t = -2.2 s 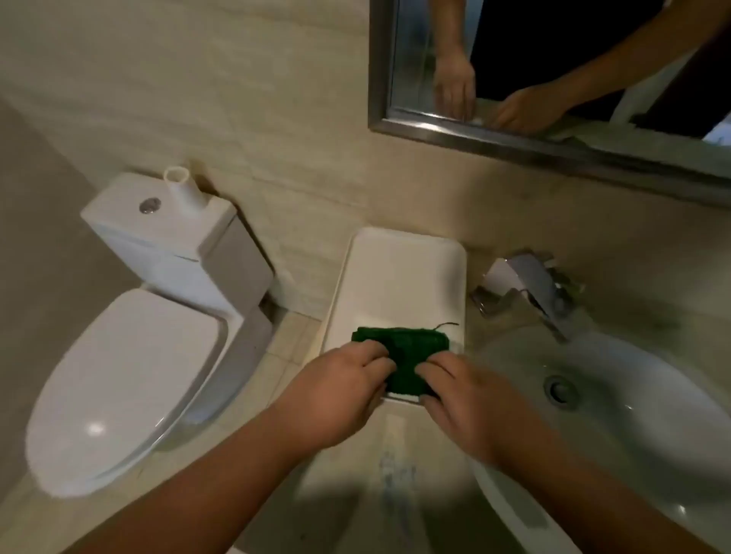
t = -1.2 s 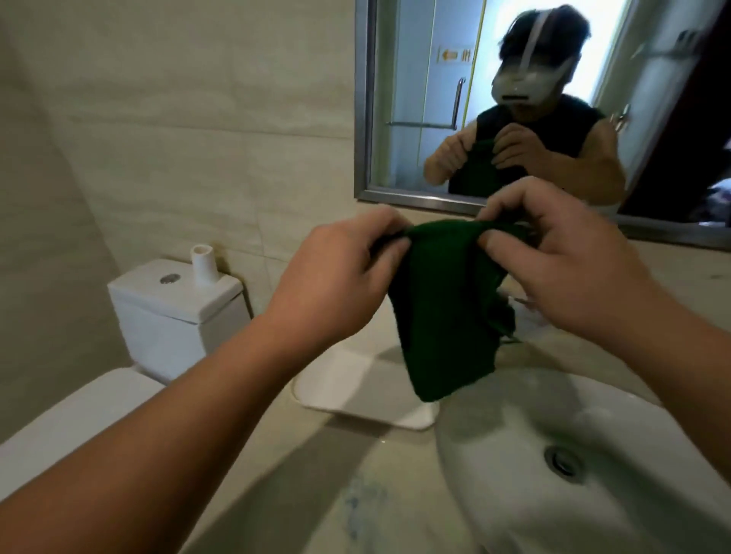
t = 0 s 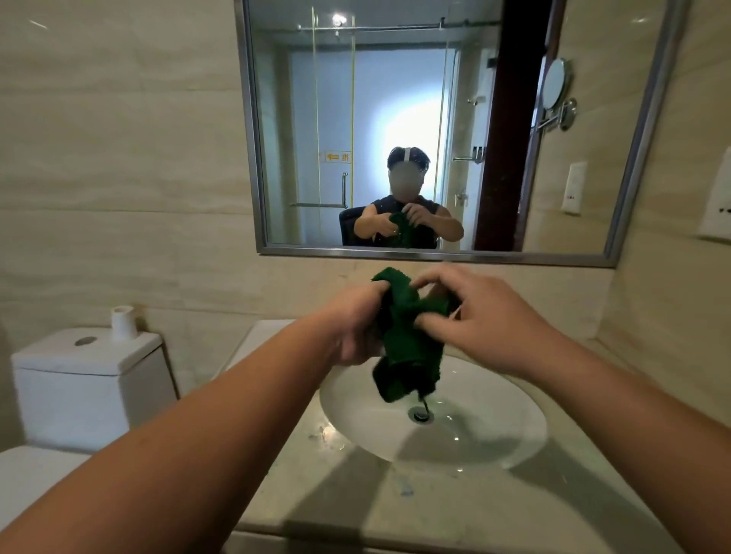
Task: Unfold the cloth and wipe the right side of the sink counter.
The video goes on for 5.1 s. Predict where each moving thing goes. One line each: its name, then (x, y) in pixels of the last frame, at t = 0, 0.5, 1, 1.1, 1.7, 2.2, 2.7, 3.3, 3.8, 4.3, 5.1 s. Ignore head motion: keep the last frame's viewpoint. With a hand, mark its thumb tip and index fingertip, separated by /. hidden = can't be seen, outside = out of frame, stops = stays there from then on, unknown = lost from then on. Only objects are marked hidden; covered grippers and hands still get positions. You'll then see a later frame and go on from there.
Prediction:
dark green cloth: (408, 336) (481, 360) outside outside outside (685, 494) (509, 408) (611, 473) (624, 429) (534, 444) (674, 429)
left hand: (394, 288)/(416, 308) (479, 307)/(495, 329) (578, 469)/(554, 432) (614, 513)/(565, 441) outside/(531, 460) outside/(519, 478) outside/(483, 497) outside/(479, 502) outside/(481, 498) (552, 540)/(491, 488) (587, 495)/(564, 422)
right hand: (420, 316)/(412, 289) (458, 326)/(448, 334) outside outside (718, 495)/outside (641, 470)/(646, 438) (521, 375)/(510, 382) (559, 439)/(556, 434) (601, 387)/(587, 375) (527, 412)/(518, 422) (686, 433)/(677, 418)

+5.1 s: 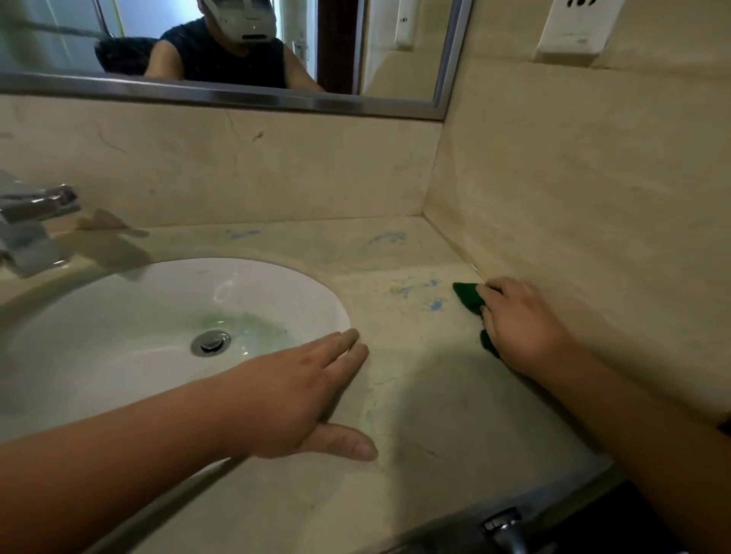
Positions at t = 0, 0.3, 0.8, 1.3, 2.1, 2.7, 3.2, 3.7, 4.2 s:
dark green cloth: (480, 308) (439, 286) (415, 267) (365, 292) (377, 278) (375, 282) (456, 272) (425, 236) (308, 274)
left hand: (371, 445)/(364, 334) (369, 446)/(364, 333) (357, 421)/(349, 367) (345, 396)/(344, 376) (343, 402)/(350, 365) (343, 399)/(350, 362) (303, 286)/(317, 243) (281, 294)/(308, 249) (231, 266)/(276, 235)
right hand: (489, 312)/(484, 296) (442, 300)/(437, 279) (406, 239)/(388, 227) (372, 292)/(357, 276) (378, 291)/(370, 279) (372, 292)/(365, 279) (441, 244)/(440, 237) (420, 238)/(419, 224) (320, 265)/(288, 260)

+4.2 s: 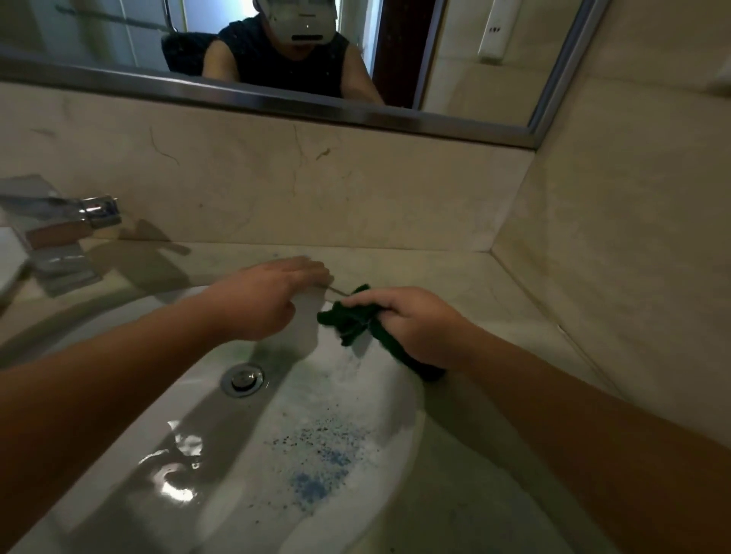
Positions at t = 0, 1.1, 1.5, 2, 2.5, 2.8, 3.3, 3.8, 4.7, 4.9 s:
dark green cloth: (368, 324) (462, 291) (481, 269) (408, 298) (397, 251) (344, 251) (256, 284) (284, 249) (272, 251) (222, 249)
left hand: (278, 301)/(331, 268) (282, 320)/(333, 280) (283, 320)/(332, 277) (256, 308)/(302, 279) (156, 322)/(194, 268) (153, 322)/(193, 263) (143, 329)/(186, 269) (120, 342)/(168, 273) (108, 339)/(155, 277) (89, 332)/(135, 286)
right hand: (384, 315)/(346, 304) (470, 286)/(444, 265) (479, 282)/(480, 265) (411, 276)/(377, 263) (400, 272)/(393, 252) (355, 263)/(336, 243) (270, 265)/(229, 265) (301, 260)/(277, 240) (288, 267)/(269, 243) (244, 260)/(220, 239)

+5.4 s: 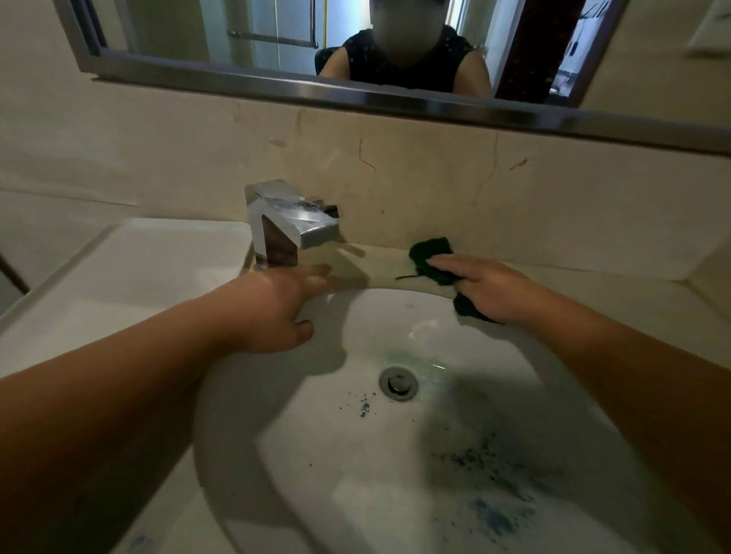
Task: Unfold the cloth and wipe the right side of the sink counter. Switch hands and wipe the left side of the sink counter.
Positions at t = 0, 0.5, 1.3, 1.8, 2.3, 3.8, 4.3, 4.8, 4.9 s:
dark green cloth: (441, 268) (530, 322) (476, 348) (542, 505) outside outside outside outside outside
left hand: (311, 326)/(340, 277) (314, 338)/(341, 276) (452, 389)/(456, 346) (481, 353)/(521, 380) outside/(583, 533) outside outside outside outside
right hand: (458, 283)/(427, 262) (543, 287)/(504, 279) (510, 298)/(474, 255) (584, 537)/(513, 423) outside/(602, 521) outside/(703, 550) outside outside outside

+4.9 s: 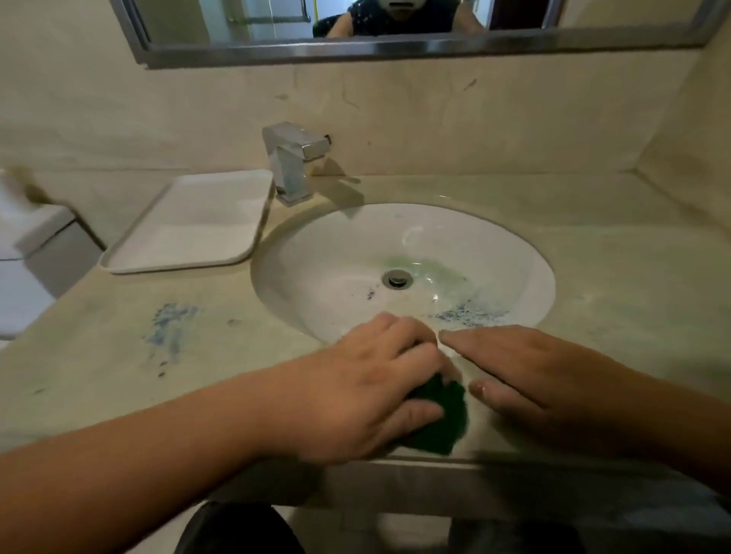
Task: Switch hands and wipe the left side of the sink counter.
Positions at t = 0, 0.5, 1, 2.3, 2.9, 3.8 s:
dark green cloth: (432, 414) (448, 407) (232, 441) outside (248, 307) (159, 316)
left hand: (439, 408)/(446, 381) (453, 401)/(454, 380) (258, 454)/(285, 368) (23, 403)/(36, 339) (282, 309)/(281, 281) (193, 318)/(180, 273)
right hand: (472, 381)/(438, 327) (478, 361)/(447, 319) (469, 400)/(432, 341) (278, 470)/(269, 332) (280, 466)/(290, 315) (310, 469)/(305, 321)

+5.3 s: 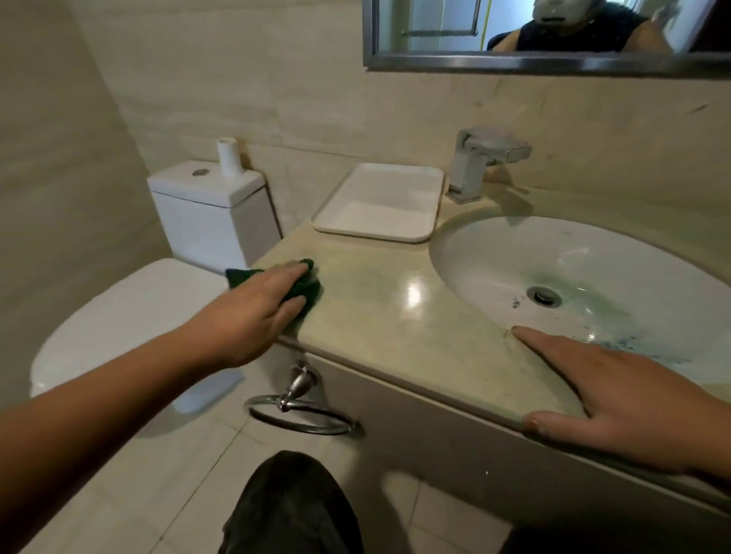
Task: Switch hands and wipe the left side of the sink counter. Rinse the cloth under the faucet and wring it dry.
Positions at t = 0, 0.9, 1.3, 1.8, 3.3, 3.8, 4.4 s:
dark green cloth: (283, 289) (583, 345) (573, 339) (272, 272) (495, 231) (491, 242) (517, 220)
chrome faucet handle: hidden (537, 146) (537, 146) hidden (517, 142) (525, 140) (525, 140)
left hand: (309, 300)/(313, 263) (591, 333)/(585, 327) (583, 344)/(592, 327) (278, 259)/(272, 240) (517, 201)/(514, 194) (502, 199)/(516, 179) (497, 204)/(499, 202)
right hand: (529, 423)/(512, 319) (640, 334)/(606, 306) (683, 390)/(652, 390) (524, 430)/(504, 319) (520, 143)/(535, 164) (506, 204)/(506, 214) (537, 164)/(540, 167)

